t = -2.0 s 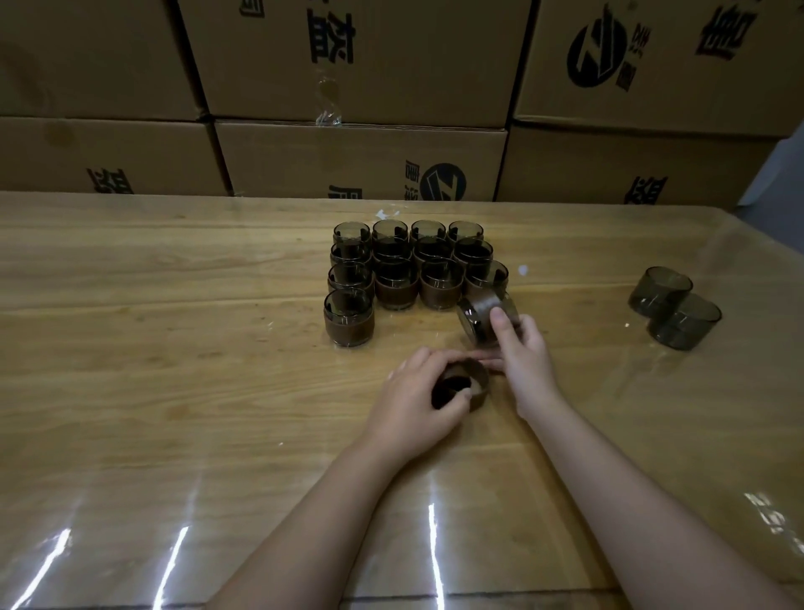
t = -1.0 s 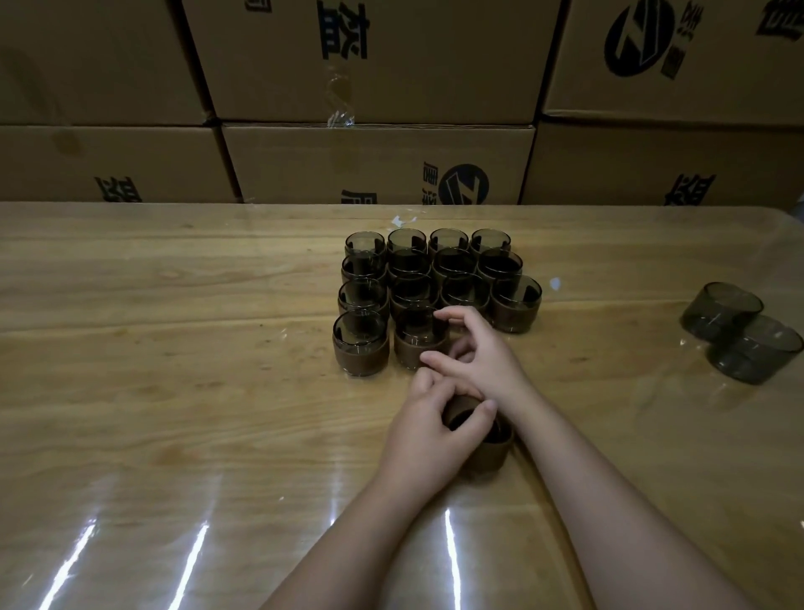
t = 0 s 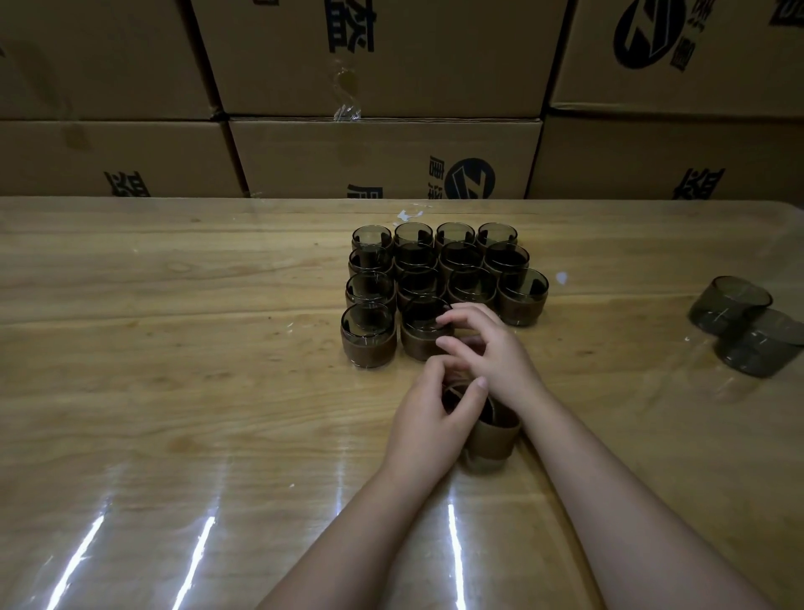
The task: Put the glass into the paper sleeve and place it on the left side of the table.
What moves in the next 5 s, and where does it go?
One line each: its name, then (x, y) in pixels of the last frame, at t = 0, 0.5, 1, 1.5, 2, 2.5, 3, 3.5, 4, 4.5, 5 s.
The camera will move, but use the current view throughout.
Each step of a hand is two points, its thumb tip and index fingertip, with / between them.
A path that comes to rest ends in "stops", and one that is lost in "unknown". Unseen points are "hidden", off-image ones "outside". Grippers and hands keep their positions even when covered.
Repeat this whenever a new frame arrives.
smoked glass cup: (761, 343) (761, 343) (761, 343) (761, 343) (761, 343) (761, 343) (761, 343) (761, 343) (773, 336) (481, 336) (449, 346)
brown split-ring paper sleeve: (492, 431) (493, 430) (489, 429) (486, 429) (486, 429) (484, 457) (581, 391) (595, 395) stops
brown split-ring paper sleeve: (469, 405) (471, 402) (467, 402) (466, 402) (462, 399) (433, 401) (448, 409) (468, 430) stops
left hand: (482, 381)/(473, 367) (485, 382)/(483, 371) (484, 379)/(485, 376) (483, 379)/(485, 377) (474, 373)/(478, 372) (429, 363)/(425, 363) (421, 364)/(420, 374) (417, 376)/(422, 394) (423, 375)/(427, 396) (471, 393)/(439, 339) (466, 382)/(428, 328)
right hand: (439, 339)/(434, 321) (441, 339)/(435, 323) (441, 341)/(436, 322) (441, 339)/(437, 322) (437, 337)/(430, 309) (464, 450)/(460, 390) (547, 373)/(564, 335) (685, 353)/(689, 337) (737, 370)/(734, 361) (523, 370)/(500, 364) (503, 381)/(503, 334)

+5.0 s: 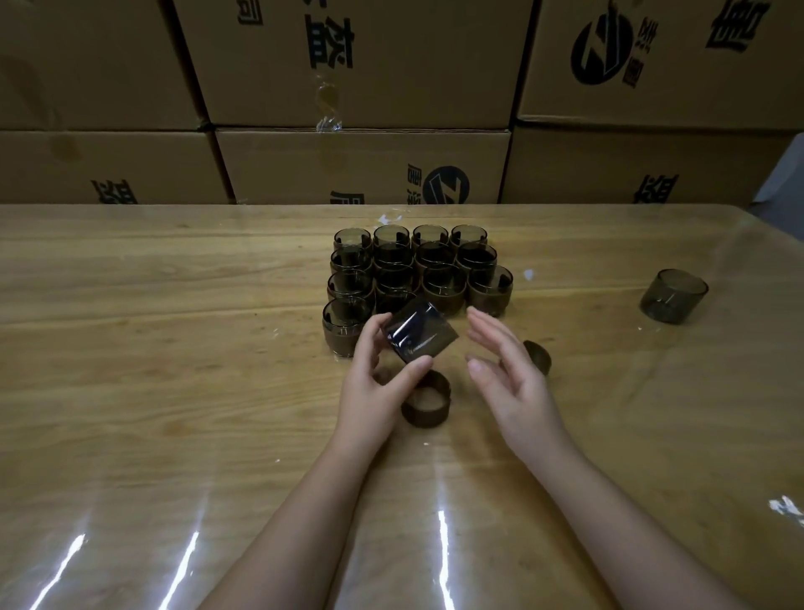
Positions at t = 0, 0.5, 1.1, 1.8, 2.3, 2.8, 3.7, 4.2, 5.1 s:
smoked glass cup: (420, 332) (421, 332) (416, 323) (452, 340) (463, 347) (468, 347) (469, 349) (462, 373) (458, 382)
left hand: (434, 362)/(400, 316) (437, 366)/(398, 314) (441, 354)/(388, 306) (465, 371)/(429, 311) (458, 378)/(446, 316) (465, 379)/(436, 308) (479, 396)/(444, 318) (461, 380)/(445, 313) (449, 355)/(468, 345)
right hand: (466, 360)/(464, 318) (456, 374)/(450, 322) (465, 358)/(454, 320) (482, 347)/(469, 310) (482, 348)/(478, 306) (468, 350)/(469, 319) (456, 367)/(477, 330) (475, 363)/(448, 352) (451, 378)/(453, 340)

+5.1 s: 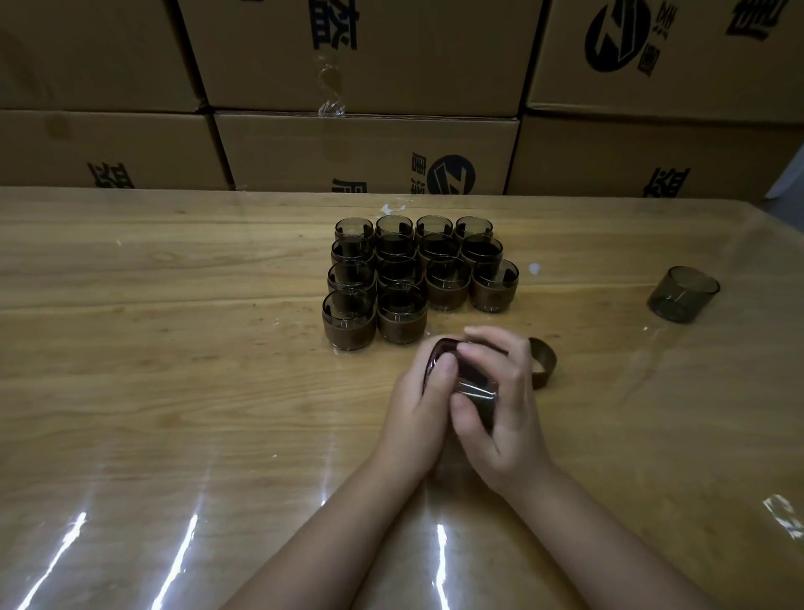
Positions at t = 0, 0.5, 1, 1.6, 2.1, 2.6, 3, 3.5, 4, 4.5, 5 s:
smoked glass cup: (462, 381) (460, 386) (462, 377) (428, 338) (494, 387) (464, 363) (470, 368) (469, 371) (473, 372) (473, 369) (471, 364)
brown split-ring paper sleeve: (539, 362) (539, 362) (539, 362) (539, 362) (544, 352) (511, 374) (504, 372) (495, 370) (494, 368) (489, 366) (475, 376)
left hand: (454, 353)/(473, 342) (481, 384)/(459, 337) (470, 369)/(469, 339) (445, 347)/(412, 315) (520, 426)/(504, 350) (491, 385)/(461, 333) (491, 387)/(470, 337) (492, 385)/(471, 336) (492, 384)/(475, 337) (495, 384)/(448, 333) (448, 348)/(468, 345)
right hand: (455, 378)/(458, 338) (480, 348)/(429, 342) (479, 363)/(466, 323) (505, 340)/(500, 315) (555, 335)/(544, 329) (517, 342)/(492, 337) (507, 343)/(475, 331) (504, 336)/(460, 331) (512, 333)/(466, 343) (500, 334)/(463, 333) (502, 333)/(449, 338)

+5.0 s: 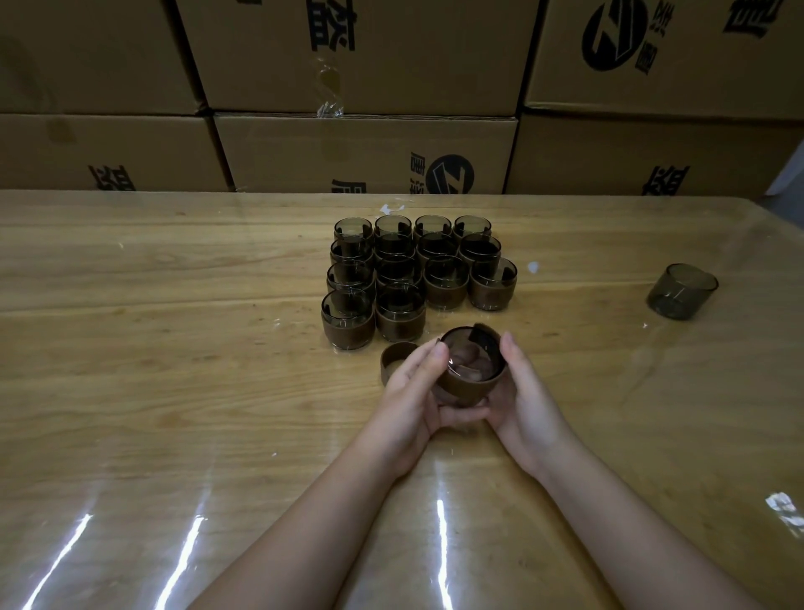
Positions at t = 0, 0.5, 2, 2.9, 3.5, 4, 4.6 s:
smoked glass cup: (469, 362) (467, 357) (450, 376) (470, 348) (471, 349) (466, 349) (473, 321)
brown split-ring paper sleeve: (470, 372) (468, 369) (451, 375) (470, 353) (470, 349) (466, 353) (478, 329)
left hand: (446, 346)/(466, 343) (446, 339)/(451, 315) (423, 338)/(440, 328) (453, 360)/(447, 315) (453, 356)/(450, 318) (455, 359)/(443, 323) (467, 383)/(488, 386)
right hand: (499, 331)/(447, 336) (498, 333)/(473, 309) (457, 387)/(451, 322) (485, 344)/(475, 309) (490, 341)/(475, 310) (454, 370)/(473, 320) (468, 348)/(493, 303)

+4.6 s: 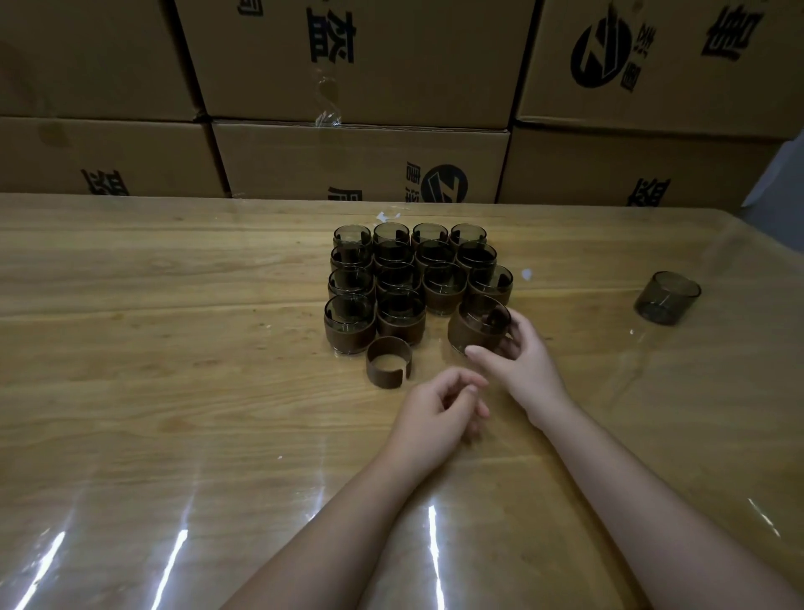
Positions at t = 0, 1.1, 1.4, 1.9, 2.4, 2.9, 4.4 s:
smoked glass cup: (479, 325) (467, 308) stops
smoked glass cup: (667, 298) (667, 298) (683, 290) (582, 289) (464, 344) (465, 333) (470, 342)
brown split-ring paper sleeve: (477, 333) (457, 325) stops
left hand: (468, 386)/(489, 388) (453, 386)/(477, 386) (454, 386)/(476, 386) (457, 375)/(473, 370) (452, 340)/(451, 351) (460, 354)/(432, 327) (475, 371)/(444, 310)
right hand: (467, 352)/(491, 309) (457, 317)/(474, 293) (625, 302)/(625, 300) (589, 278)/(570, 292) (492, 356)/(491, 323) (468, 370)/(471, 322) (483, 358)/(487, 312)

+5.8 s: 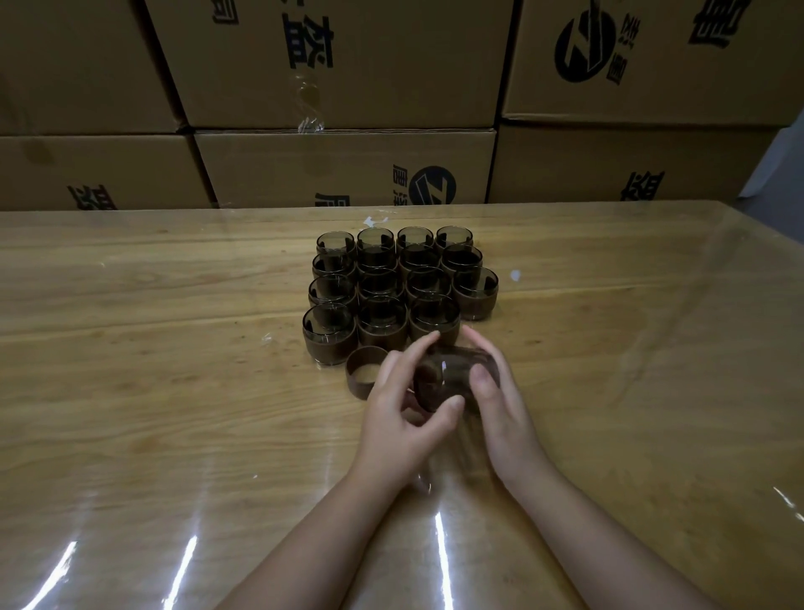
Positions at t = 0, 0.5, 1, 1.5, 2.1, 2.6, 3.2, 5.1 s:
smoked glass cup: (454, 380) (448, 385) (471, 357) (454, 384) (440, 400) (433, 418) (448, 399) (470, 448)
left hand: (459, 397)/(441, 333) (444, 374)/(424, 323) (468, 387)/(435, 326) (460, 388)/(449, 337) (440, 375)/(446, 364) (432, 362)/(455, 394) (454, 380)/(453, 354) (490, 441)/(472, 380)
right hand: (466, 368)/(455, 328) (433, 393)/(439, 343) (462, 362)/(481, 329) (455, 372)/(447, 357) (449, 392)/(441, 371) (401, 424)/(430, 358) (473, 371)/(432, 362) unknown

